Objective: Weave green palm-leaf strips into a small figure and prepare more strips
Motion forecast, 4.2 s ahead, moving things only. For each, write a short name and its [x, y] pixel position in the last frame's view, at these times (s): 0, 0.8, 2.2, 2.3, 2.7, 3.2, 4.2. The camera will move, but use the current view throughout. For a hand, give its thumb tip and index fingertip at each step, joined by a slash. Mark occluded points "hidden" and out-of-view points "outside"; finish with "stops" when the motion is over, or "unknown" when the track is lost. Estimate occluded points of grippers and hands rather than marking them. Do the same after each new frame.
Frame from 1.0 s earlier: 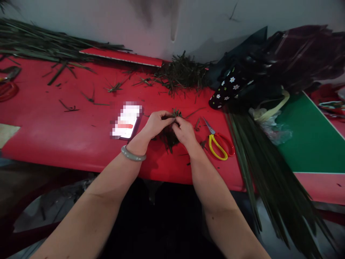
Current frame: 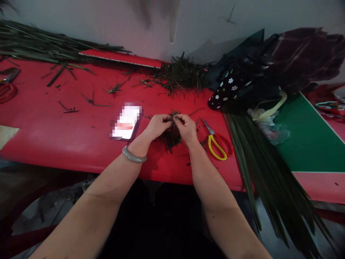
small woven palm-leaf figure: [174, 117] [174, 116] [179, 122] [180, 121] [176, 115] stops
left hand: [173, 122]/[174, 122] [169, 118]/[171, 118] [180, 126]/[181, 126] [179, 125]/[179, 126] [176, 119]/[175, 121] [174, 118]/[173, 120] [173, 120]/[173, 122]
right hand: [175, 118]/[173, 117] [191, 122]/[186, 115] [186, 112]/[187, 111] [185, 113]/[186, 110] [178, 117]/[177, 119] [175, 121]/[172, 122] [177, 121]/[173, 121]

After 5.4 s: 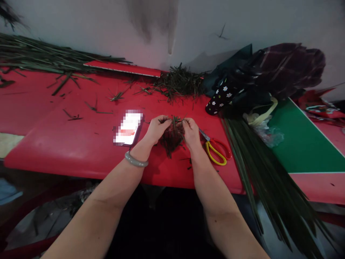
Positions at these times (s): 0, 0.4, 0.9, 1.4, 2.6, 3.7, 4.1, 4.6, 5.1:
left hand: [171, 121]/[171, 123] [161, 115]/[159, 116] [171, 121]/[169, 124] [164, 122]/[165, 113] [174, 126]/[175, 125] [175, 126]/[178, 122] [177, 128]/[179, 126] [177, 128]/[179, 127] [173, 123]/[173, 121]
right hand: [184, 121]/[182, 122] [204, 116]/[204, 118] [180, 124]/[178, 122] [179, 126]/[176, 123] [178, 124]/[176, 124] [179, 124]/[177, 124] stops

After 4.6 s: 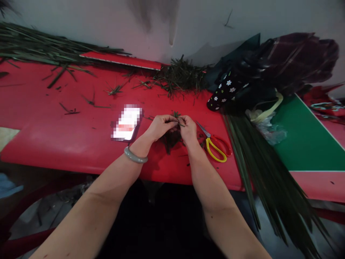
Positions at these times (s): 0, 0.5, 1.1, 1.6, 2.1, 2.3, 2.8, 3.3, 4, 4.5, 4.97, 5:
left hand: [177, 124]/[179, 123] [174, 118]/[173, 117] [174, 122]/[174, 121] [175, 124]/[176, 123] [175, 125]/[176, 124] [174, 124]/[177, 116] [174, 123]/[178, 118] [172, 120]/[175, 120] [172, 121]/[176, 119] [173, 119]/[176, 116] [172, 119]/[174, 119] [172, 119]/[173, 120]

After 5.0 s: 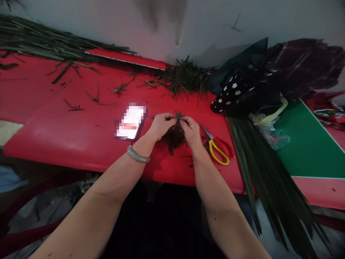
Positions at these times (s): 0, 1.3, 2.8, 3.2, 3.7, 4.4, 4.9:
right hand: [180, 121]/[179, 121] [177, 125]/[178, 126] [179, 131]/[179, 130] [177, 128]/[177, 129] [174, 127]/[176, 129] [178, 124]/[179, 127] [178, 124]/[179, 126]

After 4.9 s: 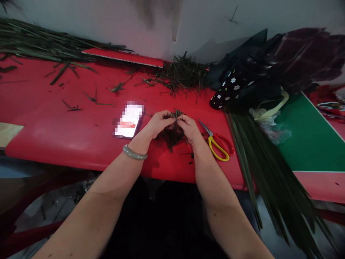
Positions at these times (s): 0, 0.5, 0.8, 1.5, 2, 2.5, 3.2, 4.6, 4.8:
left hand: [175, 120]/[174, 120] [173, 123]/[173, 120] [175, 121]/[176, 121] [175, 118]/[175, 118] [176, 120]/[176, 119] [174, 117]/[173, 119] [172, 113]/[173, 116] [177, 116]/[177, 115] [176, 115]/[175, 116]
right hand: [176, 121]/[177, 123] [176, 123]/[174, 124] [176, 123]/[174, 124] [176, 120]/[173, 120] [177, 120]/[174, 122] [175, 121]/[174, 123] [179, 117]/[178, 119] [181, 117]/[178, 116] [179, 118]/[176, 117]

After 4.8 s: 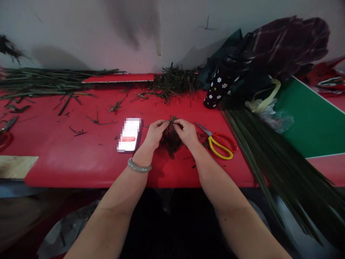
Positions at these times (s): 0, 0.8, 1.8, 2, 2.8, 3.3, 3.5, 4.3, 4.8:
small woven palm-leaf figure: [172, 121] [173, 120] [174, 118] [173, 119] [174, 118] [174, 120] [173, 120] [168, 150] [188, 178]
left hand: [170, 123]/[170, 123] [170, 120]/[171, 122] [171, 123]/[173, 122] [170, 123]/[172, 123] [170, 120]/[173, 124] [170, 123]/[172, 121] [168, 127]/[170, 126] [165, 155]/[166, 156] [186, 184]/[188, 181]
right hand: [175, 125]/[171, 124] [177, 121]/[174, 121] [176, 121]/[173, 123] [175, 122]/[172, 124] [178, 119]/[175, 121] [176, 122]/[173, 124] [173, 125]/[170, 127] [188, 139]/[183, 139] [195, 123]/[188, 125]

